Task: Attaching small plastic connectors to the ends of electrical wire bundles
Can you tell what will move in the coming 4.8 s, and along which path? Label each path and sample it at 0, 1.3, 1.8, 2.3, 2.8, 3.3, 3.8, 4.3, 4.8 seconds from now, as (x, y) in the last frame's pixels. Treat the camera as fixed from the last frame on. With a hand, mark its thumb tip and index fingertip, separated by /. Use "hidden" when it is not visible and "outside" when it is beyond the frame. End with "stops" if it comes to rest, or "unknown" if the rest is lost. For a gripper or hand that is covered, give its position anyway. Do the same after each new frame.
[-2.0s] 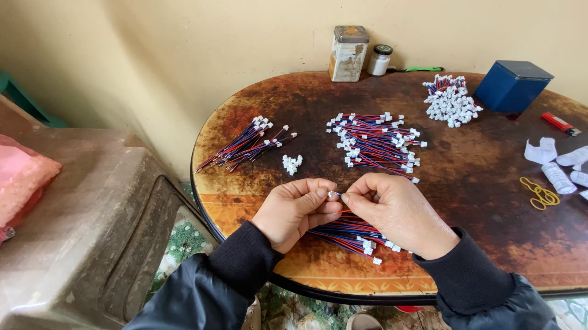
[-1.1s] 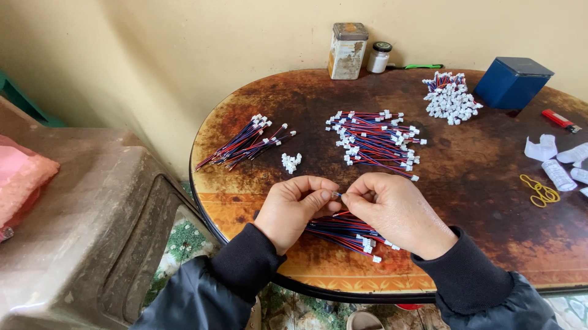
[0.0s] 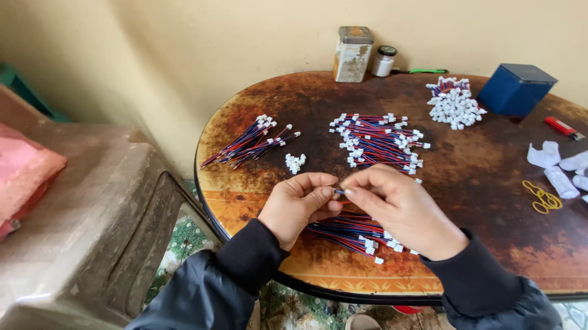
red, blue and black wire bundle: (340, 192) (336, 192) (338, 191) (337, 190) (358, 165) (387, 177) stops
red, blue and black wire bundle: hidden hidden hidden hidden hidden (361, 217) (357, 215) (360, 204) (352, 201)
small white plastic connector: (334, 191) (331, 191) (332, 190) (333, 190) (349, 163) (360, 169) stops
left hand: (330, 188)/(335, 186) (328, 189)/(334, 188) (329, 189)/(334, 188) (330, 188)/(335, 187) (331, 189)/(334, 172) (344, 221)/(344, 218) (342, 220)/(340, 218) (354, 209)/(350, 186) (348, 206)/(349, 209)
right hand: (349, 191)/(342, 196) (346, 196)/(351, 197) (346, 195)/(351, 198) (343, 193)/(348, 198) (362, 167)/(361, 166) (391, 212)/(389, 209) (374, 212)/(375, 211) (376, 211)/(375, 207) (361, 205)/(355, 200)

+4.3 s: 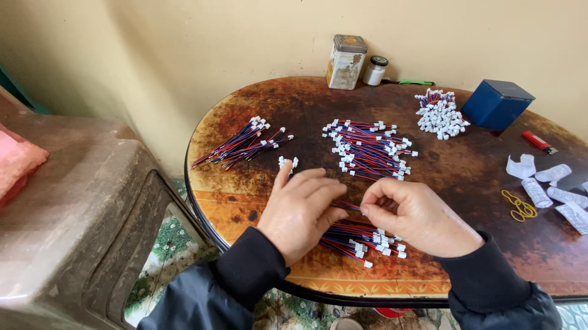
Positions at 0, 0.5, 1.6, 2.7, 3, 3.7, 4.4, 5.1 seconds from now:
red, blue and black wire bundle: (351, 206) (344, 203) (331, 194) stops
left hand: (346, 211)/(342, 189) (340, 208)/(340, 211) (319, 192)/(320, 193) (317, 188)/(321, 197) (321, 187)/(325, 197) stops
right hand: (366, 214)/(365, 210) (352, 208)/(346, 202) (346, 198)/(339, 202) (338, 198)/(333, 201) (340, 196)/(337, 203) stops

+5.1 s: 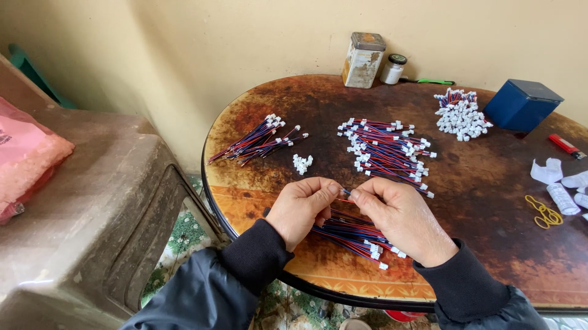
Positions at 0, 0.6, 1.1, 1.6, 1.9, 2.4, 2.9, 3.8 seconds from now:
small white plastic connector: hidden hidden hidden hidden hidden (303, 170) (337, 191) (337, 198)
left hand: (337, 185)/(341, 198) (337, 185)/(338, 193) (307, 170)/(310, 171) (299, 176)/(301, 173) (300, 177)/(297, 173) (297, 170)/(299, 170) (338, 193)/(335, 192) (336, 194)/(339, 193)
right hand: (356, 192)/(355, 205) (356, 192)/(354, 204) (359, 197)/(354, 199) (364, 199)/(361, 206) (363, 201)/(359, 208) (356, 199)/(364, 214) (362, 200)/(361, 210) (351, 206)/(350, 212)

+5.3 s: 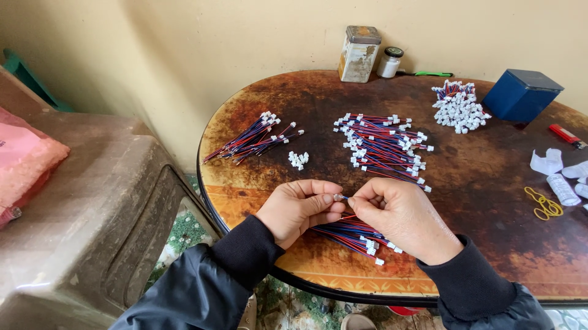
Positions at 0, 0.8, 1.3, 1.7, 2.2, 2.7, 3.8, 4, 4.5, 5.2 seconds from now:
red, blue and black wire bundle: (346, 199) (344, 203) (342, 203) (338, 195) (343, 197) (343, 195) (368, 171) stops
red, blue and black wire bundle: hidden hidden hidden hidden hidden hidden (368, 217) (369, 217) (365, 196) (367, 195)
small white plastic connector: (337, 197) (338, 202) (338, 202) (334, 192) (335, 196) (336, 195) (340, 162) stops
left hand: (335, 198)/(339, 194) (335, 200)/(339, 197) (337, 202)/(342, 200) (331, 191)/(336, 188) (332, 194)/(336, 194) (333, 194)/(337, 193) (346, 218)/(342, 219) (344, 216)/(341, 219) (347, 211)/(349, 191) (332, 195)/(335, 198)
right hand: (354, 206)/(355, 210) (350, 209)/(352, 214) (347, 206)/(349, 211) (345, 200)/(340, 201) (350, 201)/(356, 206) (349, 199)/(354, 205) (395, 219)/(392, 214) (394, 219)/(392, 217) (393, 213)/(391, 206) (398, 200)/(393, 197)

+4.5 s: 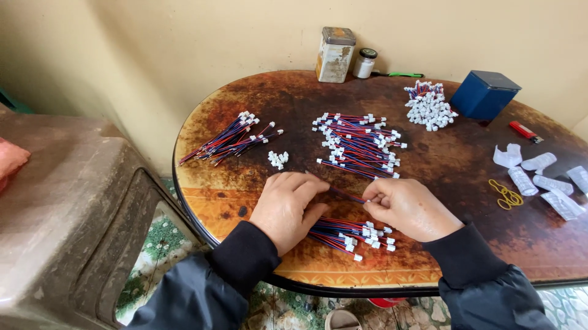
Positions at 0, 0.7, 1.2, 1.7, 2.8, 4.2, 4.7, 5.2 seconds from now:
red, blue and black wire bundle: (344, 193) (345, 192) (324, 196) (327, 189) (325, 192) (328, 188) (333, 190) (326, 196)
small white plastic connector: hidden hidden hidden hidden hidden hidden (279, 180) (295, 185)
left hand: (326, 208)/(327, 189) (311, 193)/(314, 196) (319, 197)/(321, 200) (308, 185)/(313, 186) (316, 186)/(317, 192) (268, 168)/(275, 164) (276, 176)/(280, 170) (300, 180)/(301, 176)
right hand: (370, 208)/(368, 202) (374, 196)/(369, 193) (330, 199)/(330, 196) (341, 188)/(336, 194) (334, 192)/(331, 195) (339, 195)/(335, 198) (344, 198)/(339, 200) (335, 200)/(332, 204)

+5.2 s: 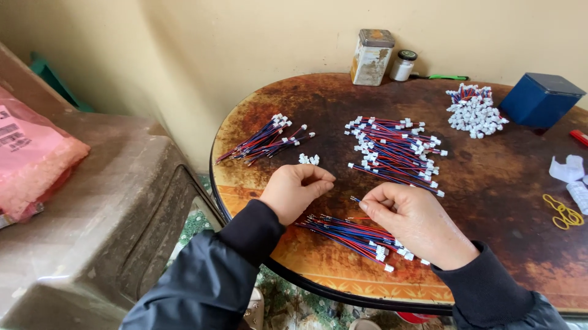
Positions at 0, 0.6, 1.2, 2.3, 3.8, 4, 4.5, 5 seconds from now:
small white plastic connector: (325, 188) (349, 197) stops
left hand: (331, 183)/(332, 179) (348, 200)/(349, 194) (347, 200)/(348, 194) (348, 195)/(350, 193) (350, 193)/(350, 200) (350, 192)/(351, 197) (346, 187)/(349, 191) (346, 187)/(350, 191)

